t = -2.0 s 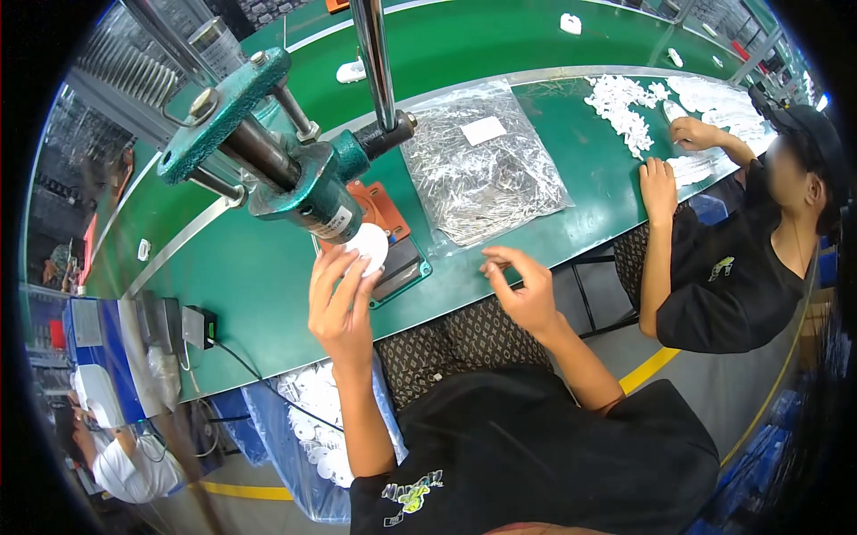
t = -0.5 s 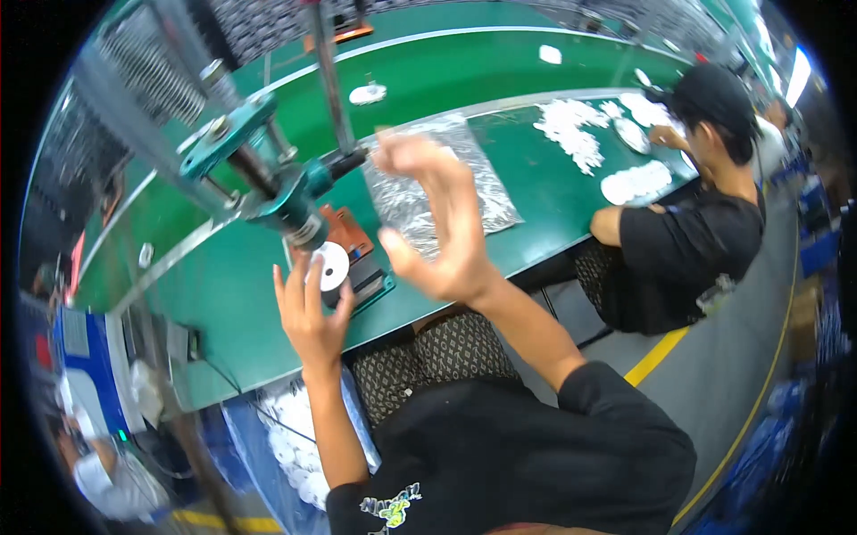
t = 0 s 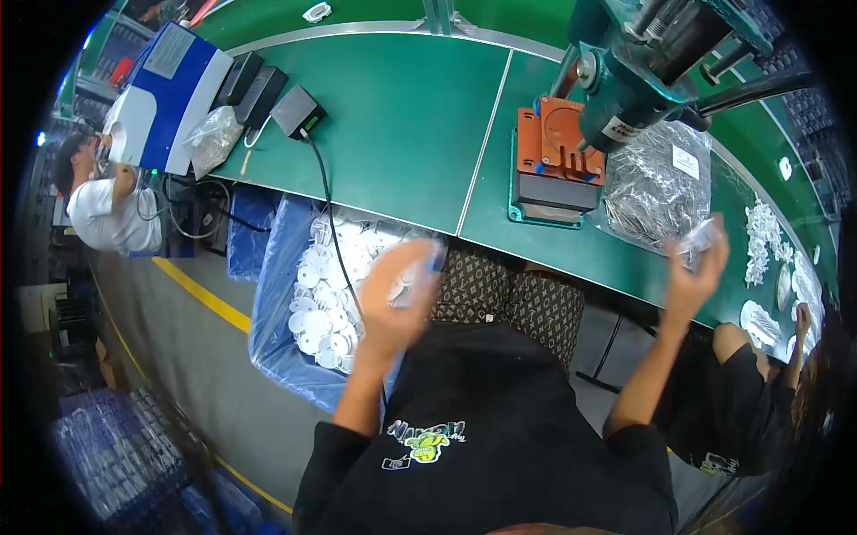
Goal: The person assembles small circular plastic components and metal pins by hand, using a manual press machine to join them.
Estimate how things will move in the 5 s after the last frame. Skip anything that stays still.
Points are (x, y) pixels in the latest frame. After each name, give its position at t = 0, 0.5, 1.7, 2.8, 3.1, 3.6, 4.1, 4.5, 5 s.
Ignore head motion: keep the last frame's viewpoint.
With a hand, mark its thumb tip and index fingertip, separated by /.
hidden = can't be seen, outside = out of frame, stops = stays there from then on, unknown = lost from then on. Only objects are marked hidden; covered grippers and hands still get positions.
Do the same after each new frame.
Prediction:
white plastic disc: (695, 241) (739, 187) stops
white plastic disc: hidden hidden (567, 260) (579, 270) (581, 268) (581, 265) (578, 264) (566, 278) (438, 271)
left hand: (432, 275)/(426, 248) (370, 322)/(366, 299) (569, 250)/(576, 237) (579, 259)/(588, 246) (582, 257)/(590, 229) (582, 248)/(589, 220) (579, 249)/(590, 224) (579, 248)/(579, 231) (436, 236)/(436, 228)
right hand: (667, 239)/(707, 221) (728, 181)/(740, 186) (642, 231)/(645, 223) (595, 263)/(607, 260) (595, 263)/(609, 262) (599, 260)/(610, 260) (595, 252)/(607, 250) (612, 248)/(586, 254) (520, 298)/(523, 284)

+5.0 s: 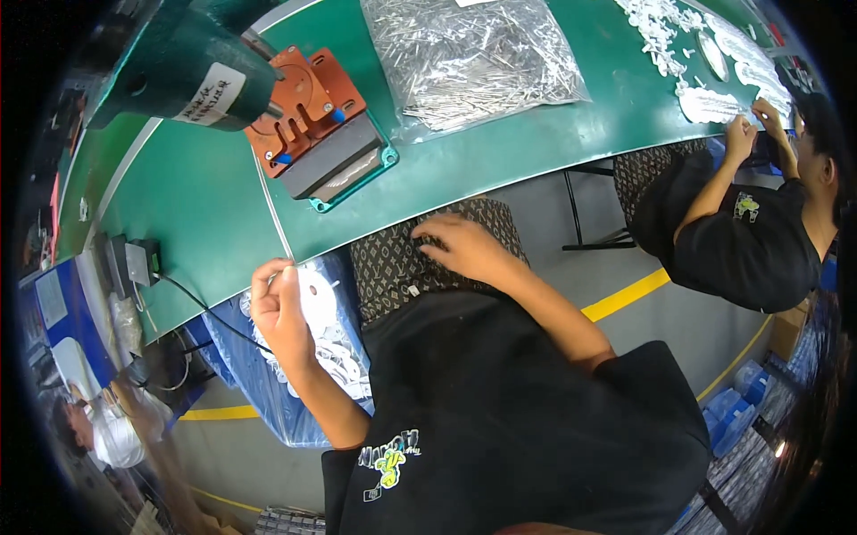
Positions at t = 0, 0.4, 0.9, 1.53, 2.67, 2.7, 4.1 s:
white plastic disc: (313, 297) (332, 304) (344, 300) (366, 305) (396, 293) (394, 291) (309, 96)
left hand: (288, 271)/(284, 263) (309, 282)/(305, 273) (320, 281)/(317, 274) (350, 282)/(341, 272) (386, 273)/(364, 256) (389, 274)/(366, 257) (340, 125)/(292, 88)
right hand: (424, 248)/(418, 233) (422, 251)/(414, 238) (414, 228)/(412, 215) (425, 262)/(413, 266) (423, 280)/(422, 269) (420, 279)/(418, 268) unknown

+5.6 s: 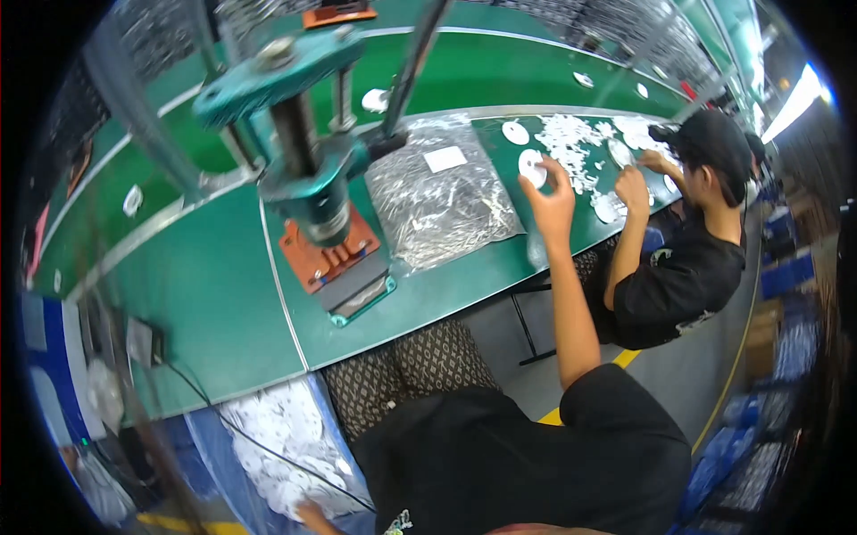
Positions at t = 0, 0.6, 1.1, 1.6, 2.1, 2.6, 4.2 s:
hand press lever with red knob: (419, 47) (419, 47) (419, 47) (419, 47) (419, 47) (419, 47) (503, 97)
white plastic disc: (532, 167) (530, 140) stops
white plastic disc: hidden hidden (249, 438) (421, 291) (421, 295) (421, 297) (339, 228)
left hand: (272, 480)/(271, 487) (237, 460)/(232, 461) (251, 436)/(243, 422) (413, 313)/(420, 300) (428, 319)/(423, 297) (433, 319)/(424, 296) (347, 248)/(320, 220)
right hand: (521, 182)/(538, 167) (519, 143)/(527, 132) (496, 199)/(500, 194) (448, 250)/(450, 243) (449, 287)/(443, 281) (436, 304)/(429, 296) (624, 77)/(635, 53)

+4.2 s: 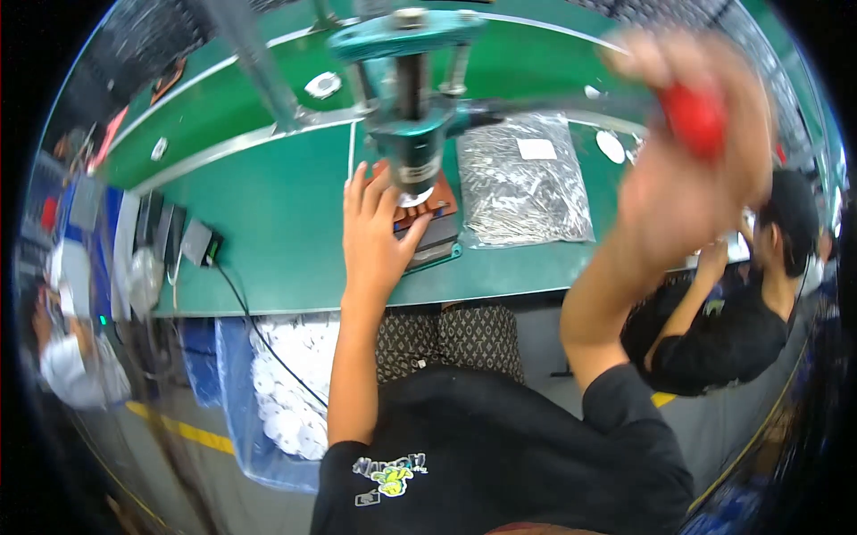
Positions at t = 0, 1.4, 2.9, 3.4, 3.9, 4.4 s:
hand press lever with red knob: (583, 106) (442, 33) stops
white plastic disc: (414, 194) (615, 188) (617, 157) stops
white plastic disc: hidden hidden (260, 378) (270, 366) (491, 272) (485, 271)
left hand: (417, 214)/(398, 183) (273, 396)/(257, 385) (264, 385)/(253, 391) (289, 363)/(275, 359) (504, 279)/(477, 252) (497, 278)/(477, 250)
right hand: (687, 105)/(697, 83) (603, 200)/(619, 187) (499, 234)/(501, 227) (530, 234)/(523, 229) (515, 265)/(521, 265) (498, 274)/(503, 269)

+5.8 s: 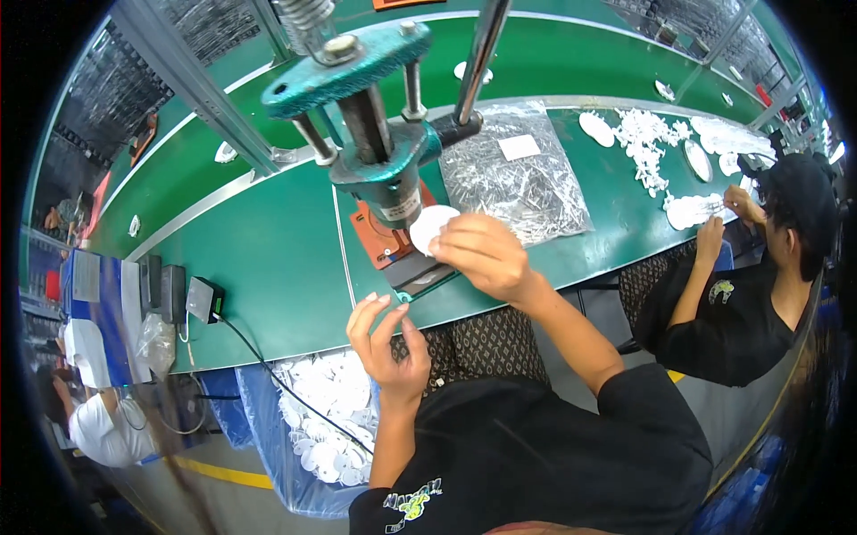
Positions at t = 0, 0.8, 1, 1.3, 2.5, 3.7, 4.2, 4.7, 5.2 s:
hand press lever with red knob: (483, 47) (483, 47) (496, 37) (541, 195) (465, 57) stops
white plastic disc: (433, 230) (399, 221) (400, 218) (398, 215) (480, 291) (607, 141) stops
white plastic disc: hidden hidden hidden hidden hidden (246, 428) (363, 287) (369, 287) (479, 299)
left hand: (403, 320)/(401, 307) (425, 245)/(390, 208) (431, 242)/(395, 209) (430, 236)/(387, 200) (321, 416)/(315, 402) (255, 433)/(240, 432) (374, 304)/(353, 292) (373, 308)/(362, 290) (480, 320)/(478, 306)
right hand: (447, 259)/(434, 245) outside unknown

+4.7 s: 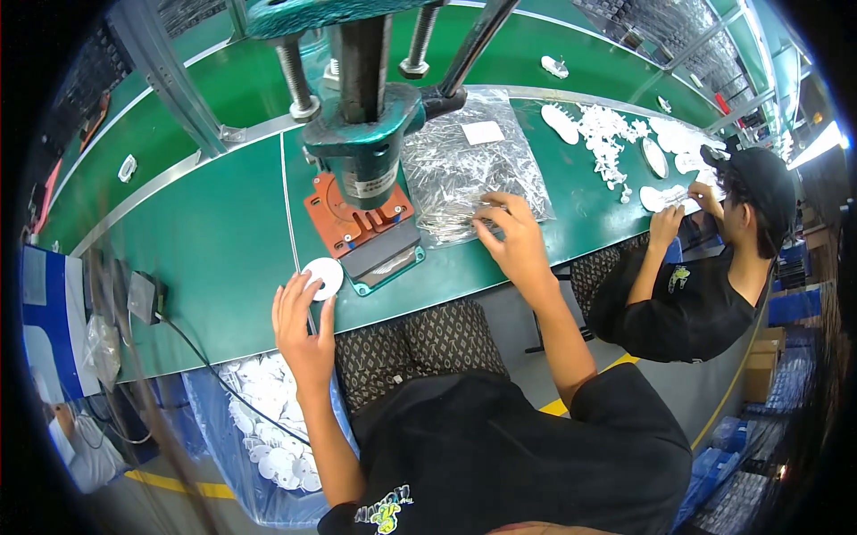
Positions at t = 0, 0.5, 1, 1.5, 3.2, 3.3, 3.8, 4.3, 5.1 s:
hand press lever with red knob: (479, 37) (479, 37) (479, 37) (479, 37) (483, 40) (492, 35) (561, 124) outside outside
white plastic disc: (321, 278) (439, 289) (446, 268) (446, 268) (369, 203) (368, 205) (362, 188) (376, 343) (568, 140)
left hand: (326, 302)/(314, 281) (441, 312)/(439, 297) (453, 294)/(444, 271) (449, 293)/(442, 271) (388, 228)/(357, 194) (388, 227)/(356, 193) (380, 211)/(355, 168) (401, 348)/(388, 318) (247, 408)/(236, 408)
right hand: (480, 224)/(481, 215) (469, 258)/(464, 244) (467, 278)/(460, 271) (457, 280)/(453, 265) unknown

